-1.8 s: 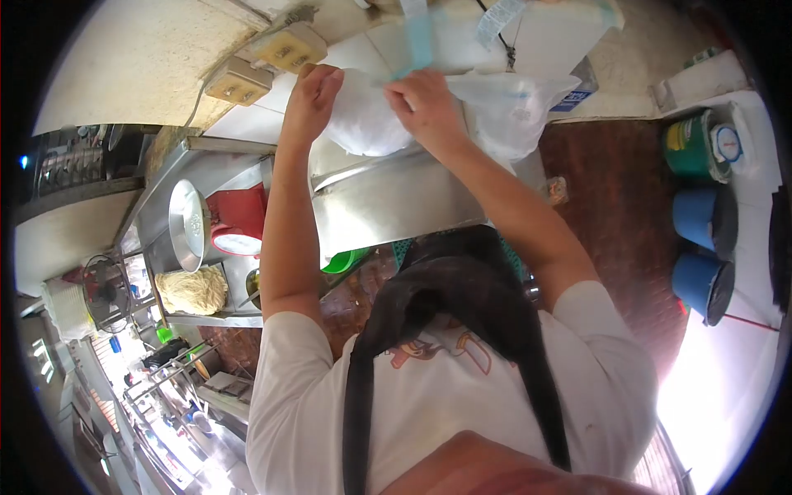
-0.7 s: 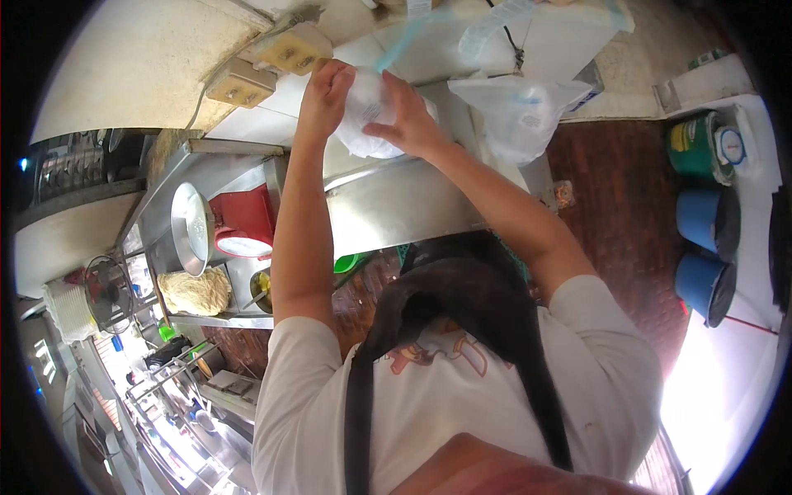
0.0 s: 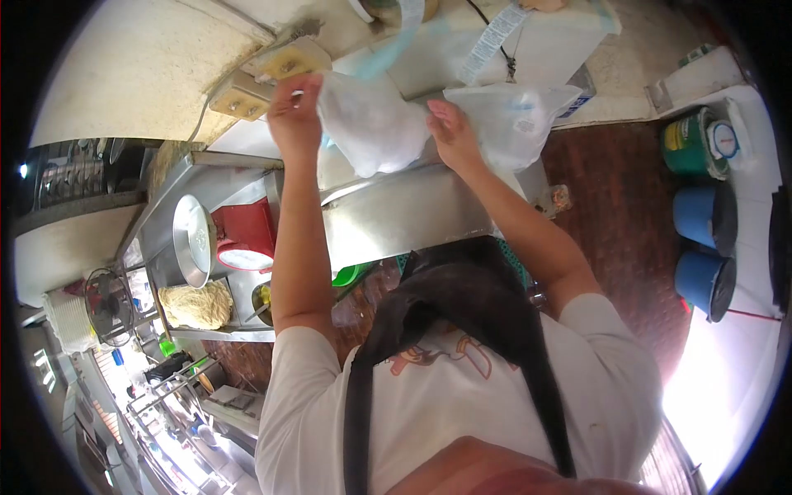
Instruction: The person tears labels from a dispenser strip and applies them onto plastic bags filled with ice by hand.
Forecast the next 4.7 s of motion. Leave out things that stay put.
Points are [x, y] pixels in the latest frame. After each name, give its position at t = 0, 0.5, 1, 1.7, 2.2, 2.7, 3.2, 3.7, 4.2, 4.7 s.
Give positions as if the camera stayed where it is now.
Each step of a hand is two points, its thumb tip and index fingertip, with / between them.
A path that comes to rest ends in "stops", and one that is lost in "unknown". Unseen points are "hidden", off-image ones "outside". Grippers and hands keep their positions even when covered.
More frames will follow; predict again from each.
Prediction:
clear plastic bag: [372, 123] [348, 175] [450, 173] [507, 129] [504, 131] [529, 123] [521, 130] stops
blue-backed label strip: [394, 45] [394, 45] [394, 45] [394, 45] [394, 45] [394, 45] [394, 45] [418, 23] stops
left hand: [311, 81]/[309, 80] [211, 143]/[221, 116] [439, 131]/[465, 131] [494, 108]/[493, 106] [499, 107]/[491, 105] [523, 154]/[502, 111] [462, 103]/[448, 84] [409, 36]/[406, 28] stops
right hand: [429, 118]/[434, 104] [402, 103]/[380, 118] [534, 95]/[518, 95] [538, 129]/[535, 130] [532, 130]/[533, 133] [522, 154]/[531, 121] [560, 146]/[558, 124] [419, 39]/[423, 19] [420, 19]/[423, 11] [435, 14]/[438, 15]

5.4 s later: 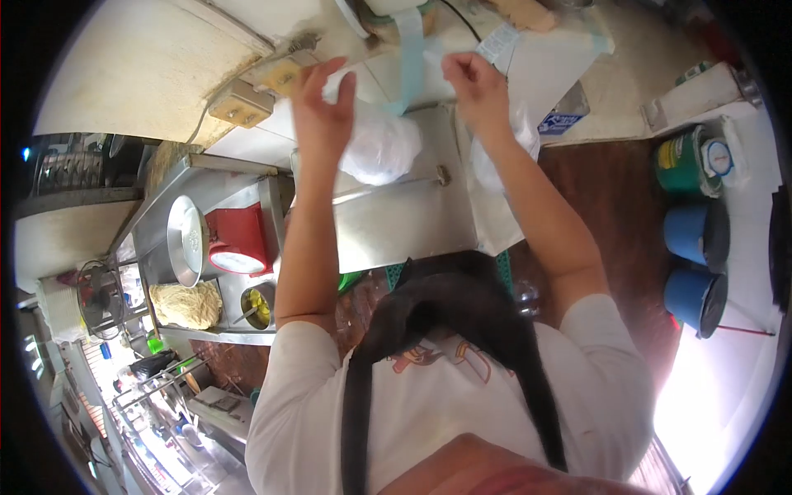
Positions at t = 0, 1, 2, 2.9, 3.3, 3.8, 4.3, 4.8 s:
clear plastic bag: [374, 142] [366, 143] [365, 140] [364, 138] [312, 120] [392, 258] [500, 114] [488, 158]
small barcode label: [437, 62] [357, 119] hidden hidden [283, 135] [435, 113] [530, 115] hidden
left hand: [350, 75]/[341, 60] [340, 99]/[346, 99] [336, 101]/[326, 100] [317, 84]/[309, 85] [199, 106]/[207, 102] [313, 121]/[363, 103] [458, 114]/[470, 110] [485, 126]/[480, 125]
right hand: [443, 65]/[444, 64] [367, 105]/[384, 92] [405, 139]/[420, 119] [413, 137]/[423, 120] [393, 116]/[385, 110] [424, 213]/[405, 210] [554, 125]/[538, 112] [530, 150]/[525, 146]

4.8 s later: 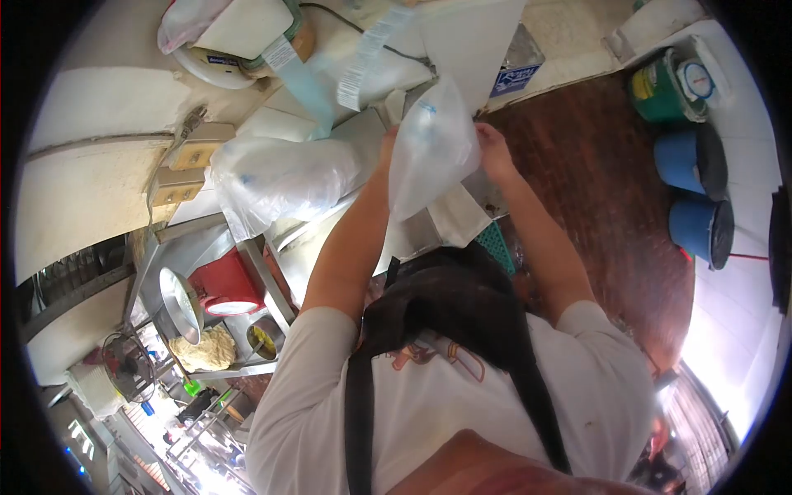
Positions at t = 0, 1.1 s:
left hand: [412, 121]/[412, 118] [440, 164]/[424, 139]
right hand: [472, 130]/[466, 127] [449, 158]/[458, 128]

